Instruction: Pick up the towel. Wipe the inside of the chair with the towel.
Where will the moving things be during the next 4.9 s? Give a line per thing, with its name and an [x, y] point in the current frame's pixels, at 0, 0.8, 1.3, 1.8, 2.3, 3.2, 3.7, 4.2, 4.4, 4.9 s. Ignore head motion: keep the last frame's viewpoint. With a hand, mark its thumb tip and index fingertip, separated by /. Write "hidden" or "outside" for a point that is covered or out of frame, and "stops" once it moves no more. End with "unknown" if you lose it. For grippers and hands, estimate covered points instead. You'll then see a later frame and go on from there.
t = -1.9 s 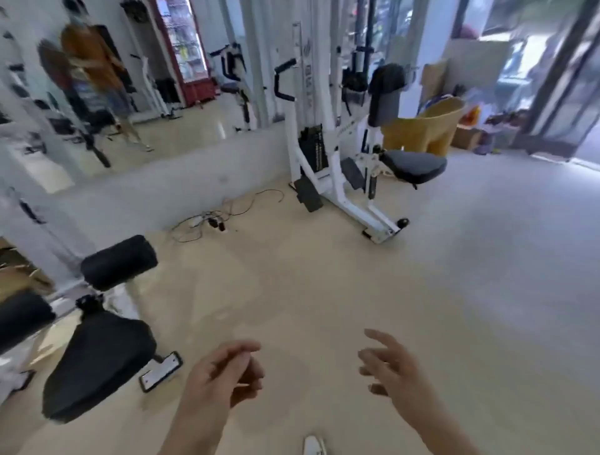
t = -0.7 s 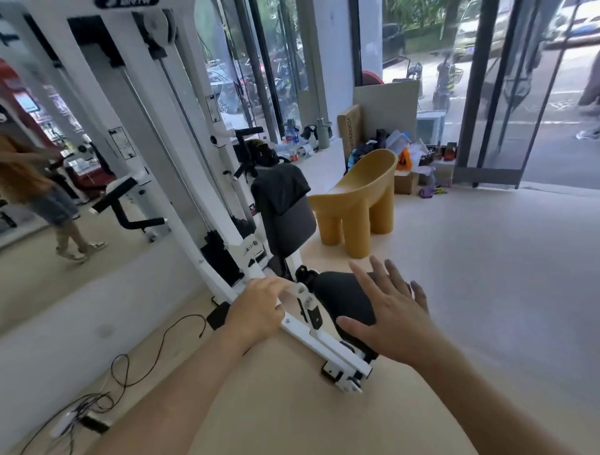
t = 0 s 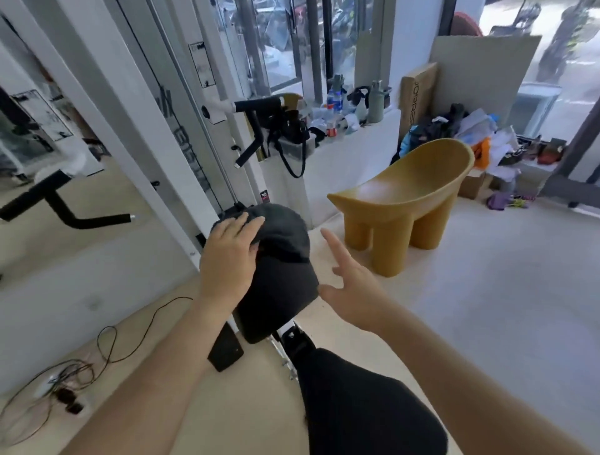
green and dark grey towel: [270, 230] outside [560, 127] [500, 53] [498, 71] [454, 160] [451, 171] [443, 195] [448, 193] [471, 182]
yellow plastic tub chair: [403, 195] [403, 195] [403, 195] [403, 195] [403, 195] [403, 195] [399, 203] [399, 208] [394, 206] [393, 207]
left hand: [256, 240]/[257, 215] outside [533, 88]/[546, 91] [504, 9]/[520, 7] [440, 91]/[438, 89] [464, 173]/[451, 174] [446, 191]/[447, 186] [419, 200]/[416, 201] [454, 187]/[449, 187] [478, 185]/[473, 188]
right hand: [319, 284]/[319, 224] outside [569, 124]/[566, 120] [498, 91]/[486, 89] [487, 59]/[472, 55] [466, 155]/[458, 159] [466, 172]/[457, 174] [452, 196]/[439, 194] [463, 191]/[453, 192] [485, 181]/[474, 185]

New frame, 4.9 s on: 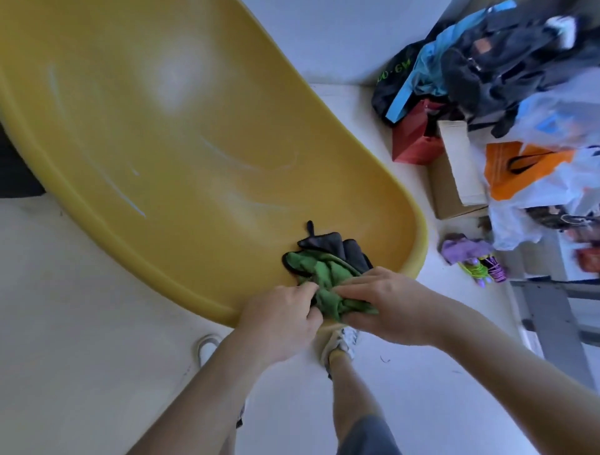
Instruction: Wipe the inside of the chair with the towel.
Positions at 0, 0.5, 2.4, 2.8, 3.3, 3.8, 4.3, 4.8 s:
green and dark grey towel: [328, 270] [374, 255] [374, 277] [365, 272] [350, 306] [330, 312] [313, 328] [321, 295]
yellow plastic tub chair: [206, 159] [264, 183] [356, 268] stops
left hand: [323, 300]/[320, 287] [272, 305]/[247, 339] [364, 361]/[369, 368] [354, 354]/[345, 355] unknown
right hand: [337, 311]/[321, 287] [379, 299]/[393, 305] [346, 312]/[351, 319] [332, 314]/[345, 307] [331, 333]/[329, 331] [296, 343]/[281, 350] [287, 353]/[265, 359] [294, 317]/[279, 327]

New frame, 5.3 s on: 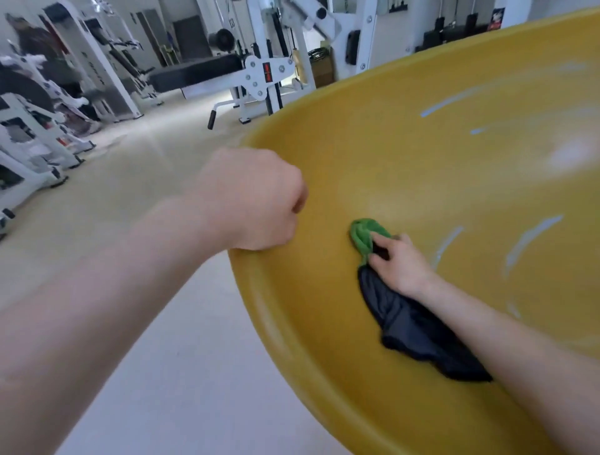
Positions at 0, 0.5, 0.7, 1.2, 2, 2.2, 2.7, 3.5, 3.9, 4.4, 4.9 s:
green and dark grey towel: [403, 310] [360, 260] [327, 256] [342, 248] [359, 324] [380, 357] [485, 453] outside outside outside outside
left hand: [286, 207]/[293, 206] [278, 180]/[284, 166] [293, 168]/[297, 141] [309, 140]/[321, 112] [321, 196]/[328, 180] [335, 245]/[336, 220] [396, 363]/[378, 366] outside/[450, 451] [372, 423]/[355, 400] [374, 408]/[341, 392] [400, 407]/[377, 397]
right hand: [365, 253]/[364, 230] [343, 208]/[347, 195] [291, 221]/[288, 201] [316, 207]/[312, 180] [335, 282]/[330, 253] [350, 327]/[333, 303] [363, 400]/[364, 388] [562, 417]/[514, 394] [423, 398]/[402, 369] [506, 392]/[492, 360] [531, 394]/[543, 355]

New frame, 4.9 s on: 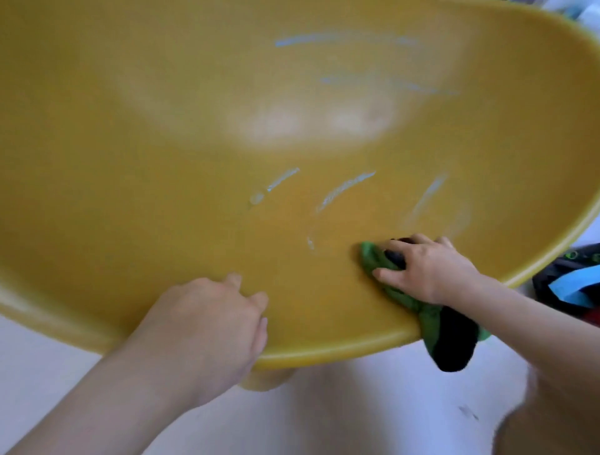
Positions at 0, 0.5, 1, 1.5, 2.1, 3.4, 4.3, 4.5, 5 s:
green and dark grey towel: [427, 305] [367, 318] [292, 290] [255, 272] [247, 273] [200, 54] [218, 73] [239, 186] [255, 198]
left hand: [282, 307]/[259, 308] [240, 304]/[223, 301] [238, 299]/[224, 285] [247, 244]/[217, 243] [264, 289]/[252, 248] [211, 74]/[224, 41] [227, 93]/[248, 60] [258, 201]/[265, 179] [269, 213]/[284, 194]
right hand: [369, 272]/[371, 246] [316, 317]/[308, 298] [243, 304]/[215, 273] [234, 313]/[206, 232] [289, 256]/[264, 244] [238, 252]/[234, 238] [245, 242]/[246, 234] [248, 280]/[247, 272] [279, 256]/[268, 257]

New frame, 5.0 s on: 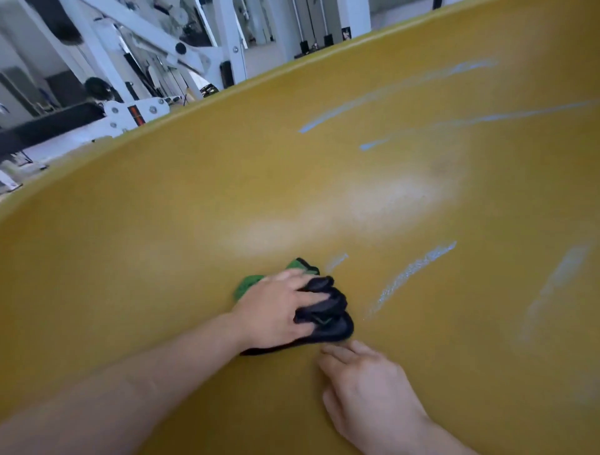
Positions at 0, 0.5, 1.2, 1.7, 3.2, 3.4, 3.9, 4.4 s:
green and dark grey towel: [300, 308] [283, 260] [268, 289] [294, 354] outside outside outside outside
left hand: [318, 326]/[335, 293] [304, 267]/[313, 231] [275, 281]/[274, 249] [317, 347]/[300, 316] outside/[397, 430] outside/[392, 416] outside/[374, 447] outside/[335, 411]
right hand: [328, 407]/[320, 396] [328, 407]/[322, 384] [376, 415]/[401, 429] [410, 370]/[394, 359] outside outside outside outside

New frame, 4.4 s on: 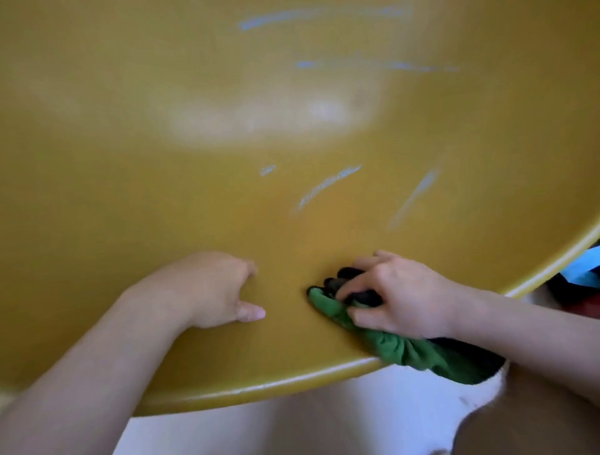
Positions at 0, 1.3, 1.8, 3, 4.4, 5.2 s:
green and dark grey towel: [394, 330] [228, 201] [243, 199] [212, 116] [231, 164] [202, 166]
left hand: [266, 309]/[255, 271] [242, 205]/[235, 182] [246, 213]/[261, 191] [209, 127]/[220, 110] [160, 98]/[183, 87] [141, 10]/outside
right hand: [342, 316]/[331, 305] [328, 242]/[310, 220] [321, 251]/[298, 233] [319, 265]/[297, 257] [277, 150]/[265, 142] [177, 124]/[188, 110]

